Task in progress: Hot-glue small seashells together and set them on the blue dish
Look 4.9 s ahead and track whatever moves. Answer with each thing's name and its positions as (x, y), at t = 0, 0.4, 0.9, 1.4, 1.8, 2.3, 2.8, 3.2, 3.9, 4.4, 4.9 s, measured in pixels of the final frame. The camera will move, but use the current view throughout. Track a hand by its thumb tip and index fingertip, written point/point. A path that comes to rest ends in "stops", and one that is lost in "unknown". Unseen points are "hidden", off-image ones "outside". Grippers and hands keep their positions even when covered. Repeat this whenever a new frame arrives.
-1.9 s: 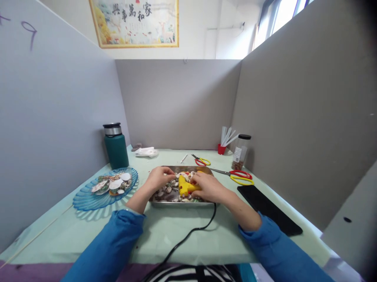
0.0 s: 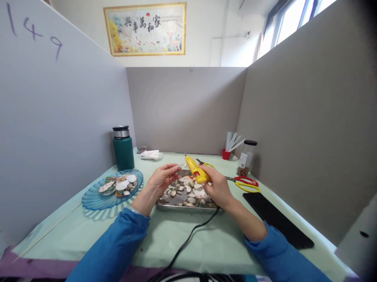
yellow hot glue gun: (196, 170) (192, 176) (190, 179) (191, 177) (190, 179) (191, 179) (192, 177) (192, 177) (194, 175) (189, 181) (189, 181)
right hand: (203, 180)/(197, 167) (203, 184)/(194, 172) (202, 185)/(192, 174) (202, 184)/(193, 172) (202, 185)/(192, 173) (204, 187)/(192, 176) (204, 187)/(194, 174) (206, 188)/(194, 174) (202, 184)/(195, 173) stops

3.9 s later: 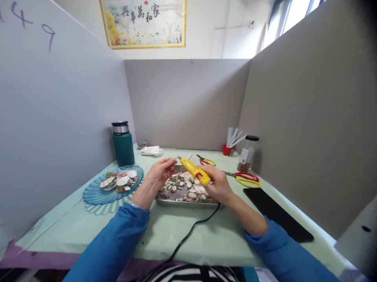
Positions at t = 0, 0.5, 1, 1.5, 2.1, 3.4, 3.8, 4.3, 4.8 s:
yellow hot glue gun: (195, 171) (190, 177) stops

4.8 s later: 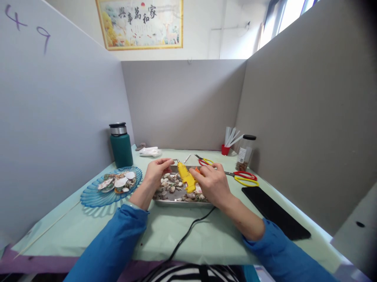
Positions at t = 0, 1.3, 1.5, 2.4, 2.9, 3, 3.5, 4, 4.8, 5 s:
yellow hot glue gun: (187, 176) (198, 185) stops
small brown-and-white seashell: (175, 161) (192, 164) (191, 168) (191, 169) (193, 169) (193, 169) (192, 170) (190, 171) stops
left hand: (174, 160)/(172, 161) (181, 166)/(181, 165) (172, 176)/(174, 177) (179, 183)/(182, 184) unknown
right hand: (199, 175)/(191, 170) (192, 165)/(193, 166) (192, 168)/(194, 168) (193, 171)/(194, 170) (194, 170)/(195, 170) (194, 169)/(196, 169) (193, 170)/(195, 170) (190, 172)/(190, 171) stops

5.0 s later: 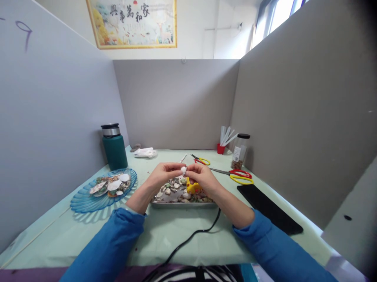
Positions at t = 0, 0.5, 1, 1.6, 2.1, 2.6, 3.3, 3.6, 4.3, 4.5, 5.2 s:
right hand: (184, 173)/(186, 173) (186, 171)/(187, 170) (186, 170)/(188, 168) (187, 168)/(188, 165) (189, 168)/(189, 169) (187, 170)/(187, 172) (188, 169)/(189, 170) (189, 169)/(189, 168) (189, 170)/(189, 171) stops

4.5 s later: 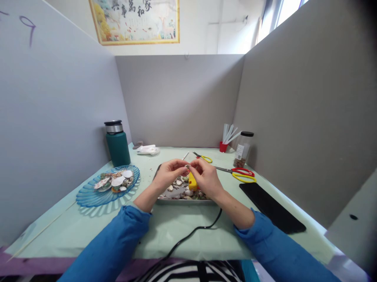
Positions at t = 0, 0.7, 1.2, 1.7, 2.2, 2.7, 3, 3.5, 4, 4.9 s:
yellow hot glue gun: (193, 183) (193, 183) (193, 183) (193, 183) (193, 183) (193, 183) (193, 183) (193, 183) (193, 183) (200, 175)
left hand: (188, 168)/(189, 165) (188, 166)/(187, 165) (187, 167)/(184, 167) (186, 166)/(184, 166) (186, 166)/(186, 166) (188, 169)/(187, 167) (189, 169)/(187, 168) (158, 162)/(157, 163) (109, 168)/(109, 167) (166, 180)/(170, 178)
right hand: (191, 167)/(191, 168) (189, 168)/(189, 168) (189, 169)/(189, 168) (187, 170)/(188, 167) (189, 170)/(188, 166) (190, 170)/(189, 167) (190, 171)/(189, 167) (189, 171)/(189, 166) (189, 170)/(188, 169) (206, 179)/(210, 179)

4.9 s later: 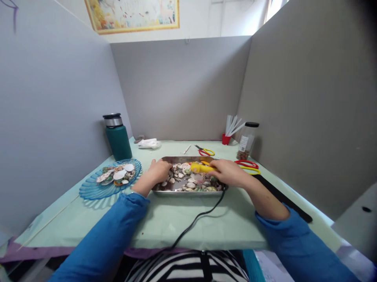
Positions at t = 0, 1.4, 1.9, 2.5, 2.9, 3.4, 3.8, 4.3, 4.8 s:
yellow hot glue gun: (203, 168) (211, 153) (211, 153) (210, 154) (209, 154) (198, 155) (199, 157) (197, 159) (199, 153)
left hand: (168, 172)/(172, 171) (184, 176)/(189, 177) (193, 181)/(193, 182) (177, 175)/(181, 174) (173, 174)/(174, 174) (178, 171)/(180, 171) (173, 175)/(176, 175) (175, 176)/(177, 177) (190, 173)/(186, 173)
right hand: (209, 171)/(212, 172) (203, 161)/(203, 160) (203, 162)/(202, 160) (201, 163)/(202, 162) (201, 164)/(201, 162) (193, 167)/(194, 162) (192, 167)/(194, 165) (192, 169)/(193, 165) (190, 165)/(192, 161)

